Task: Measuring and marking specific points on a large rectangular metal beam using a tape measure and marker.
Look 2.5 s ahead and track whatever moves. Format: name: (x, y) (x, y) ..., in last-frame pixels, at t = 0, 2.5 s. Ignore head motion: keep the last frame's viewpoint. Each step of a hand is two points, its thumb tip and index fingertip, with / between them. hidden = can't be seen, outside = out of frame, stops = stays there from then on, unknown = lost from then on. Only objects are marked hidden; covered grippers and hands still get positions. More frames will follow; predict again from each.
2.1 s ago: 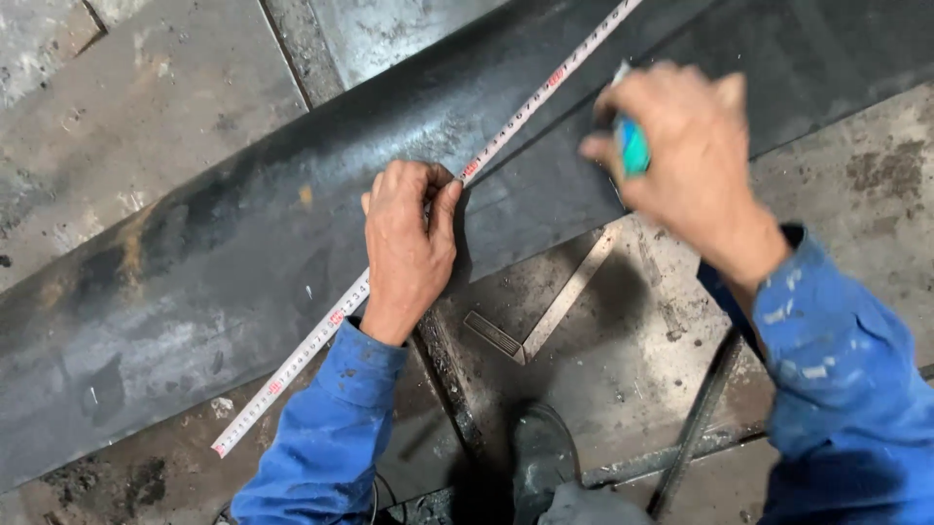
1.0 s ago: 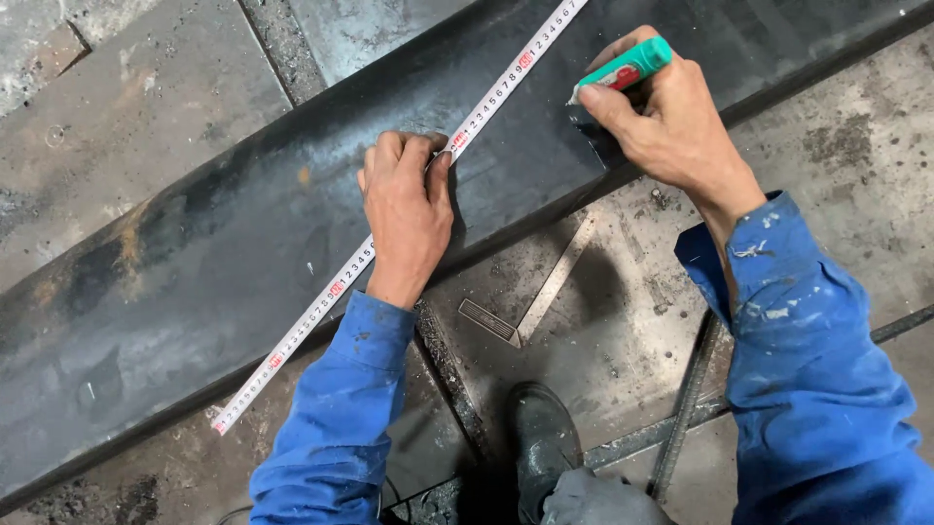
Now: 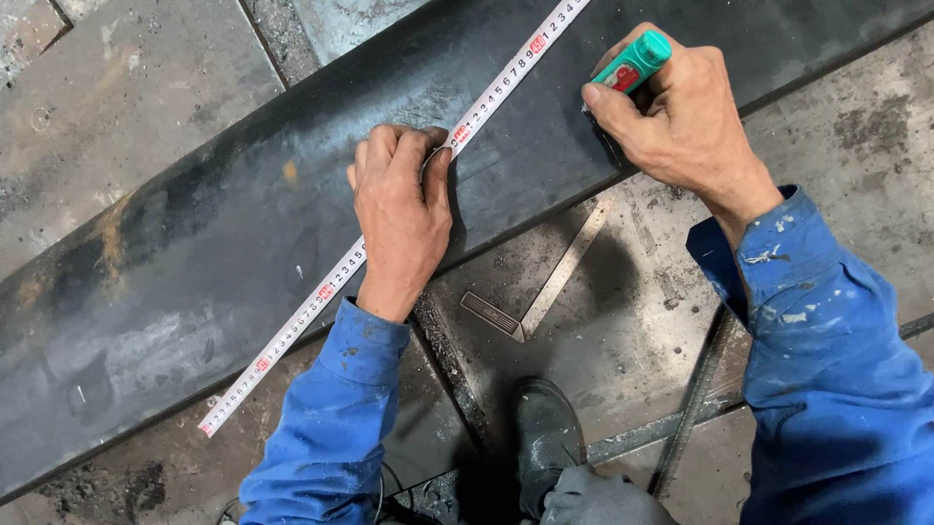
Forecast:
white measuring tape with red marks: (460, 136) (494, 129)
right hand: (588, 89)/(614, 94) outside

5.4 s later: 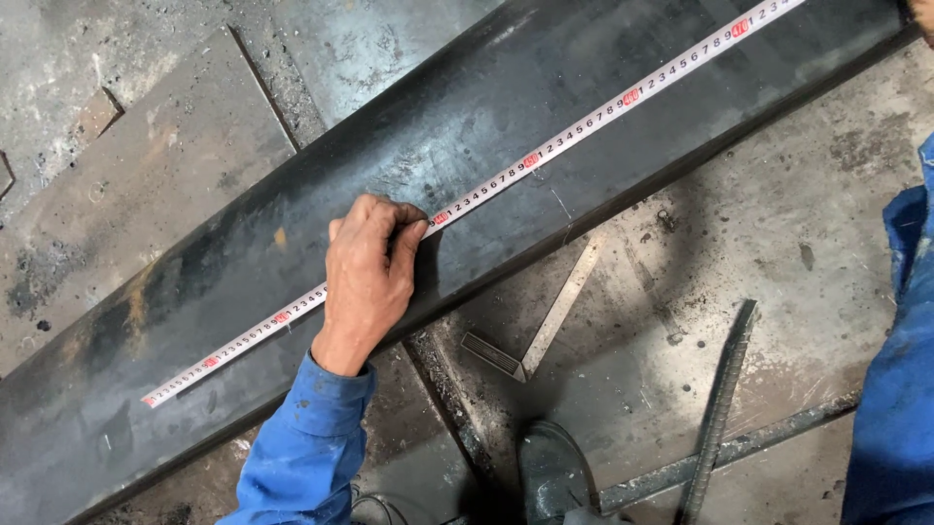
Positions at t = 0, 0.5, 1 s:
white measuring tape with red marks: (474, 200) (475, 205) (325, 277)
left hand: (422, 226)/(417, 219) (425, 232)/(419, 227) (259, 309)/(253, 304)

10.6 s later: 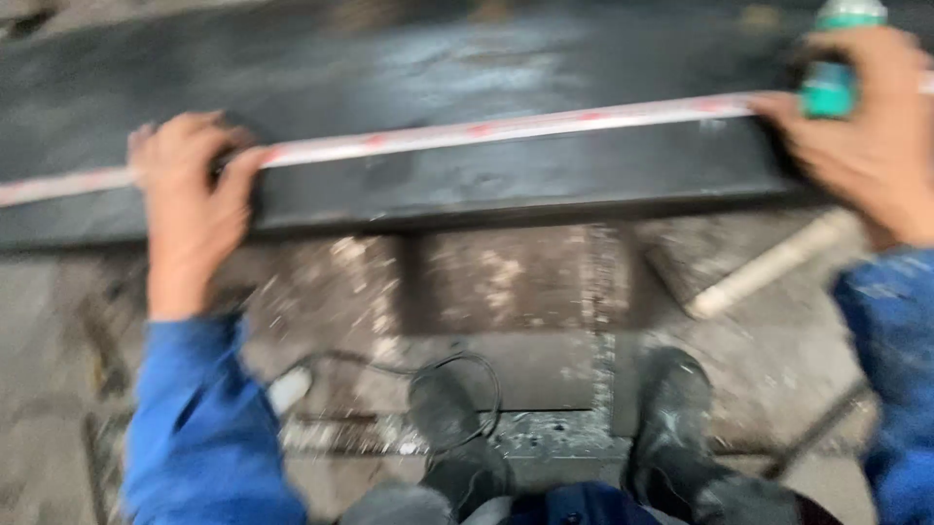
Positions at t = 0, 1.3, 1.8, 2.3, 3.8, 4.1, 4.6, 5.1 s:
white measuring tape with red marks: (394, 141) (422, 135) (402, 140) (382, 138) (440, 112) (379, 98) (369, 100) (388, 76)
green paint marker: (835, 70) (845, 87) hidden hidden (879, 67) (831, 65) (769, 92) (770, 89)
left hand: (263, 158)/(251, 156) (280, 145)/(265, 139) (285, 153)/(272, 144) (265, 149)/(254, 142) (253, 152)/(244, 147) (242, 144)/(234, 144) (233, 150)/(221, 152) (203, 153)/(197, 143)
right hand: (776, 119)/(821, 85) (775, 115)/(784, 107) unknown

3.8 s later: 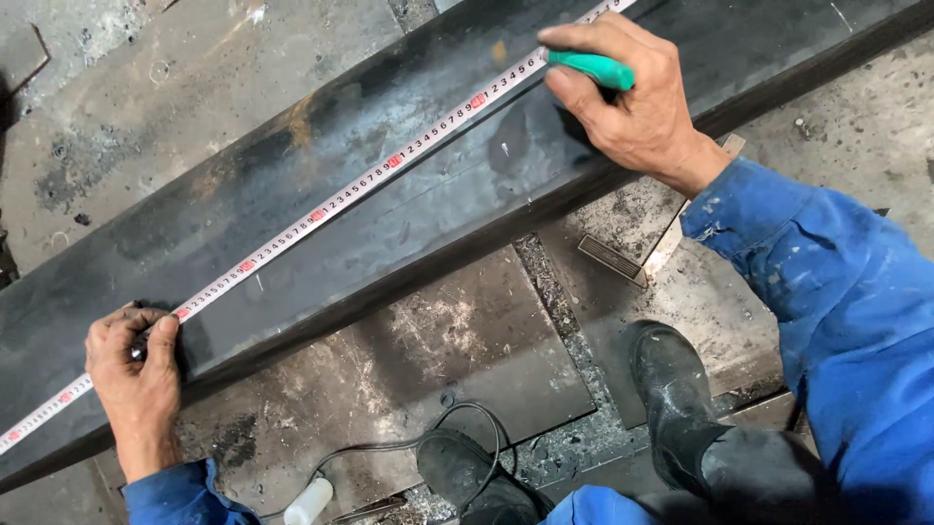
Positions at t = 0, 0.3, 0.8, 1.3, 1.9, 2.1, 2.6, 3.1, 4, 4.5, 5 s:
white measuring tape with red marks: (285, 241) (270, 232) (264, 236) (280, 206) (273, 207) (271, 207) (276, 205) (254, 209) (354, 136) (300, 173) (321, 168)
green paint marker: (588, 67) (558, 78) (530, 114) (527, 113) (523, 114) (524, 110) (526, 109) (526, 108) (551, 138) (535, 149) outside
left hand: (171, 326)/(163, 325) (159, 324)/(153, 327) (155, 332)/(146, 337) (137, 342)/(129, 337) (135, 342)/(130, 337) (136, 344)/(129, 337) (138, 341)/(128, 331) (146, 333)/(126, 326) (349, 185)/(315, 169) (311, 205)/(279, 181) (294, 202)/(275, 188)
right hand: (554, 77)/(556, 38) (529, 100)/(545, 79) (505, 136)/(520, 121) (504, 136)/(518, 122) (504, 135)/(516, 119) (504, 133)/(517, 116) (509, 130)/(520, 115) (512, 131)/(527, 116) (547, 159)/(561, 118) (526, 165)/(540, 139) outside

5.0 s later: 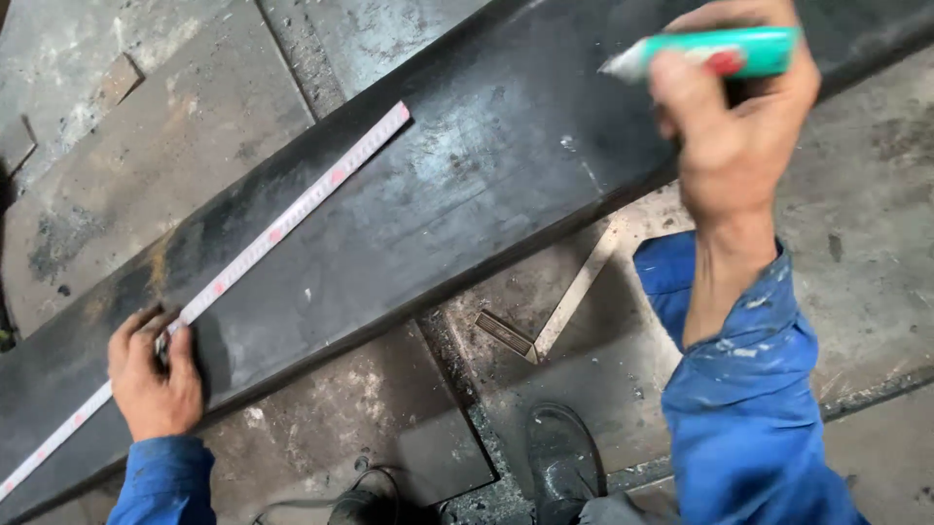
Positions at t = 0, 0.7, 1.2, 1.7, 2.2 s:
white measuring tape with red marks: (212, 293) (527, 134) (543, 104) (548, 101) (537, 105)
green paint marker: (705, 55) outside outside outside outside
left hand: (183, 332)/(167, 322) (501, 149)/(487, 144) (536, 111)/(521, 107) (539, 109)/(524, 106) (528, 112)/(511, 108)
right hand: (641, 65)/(660, 47) outside outside outside outside

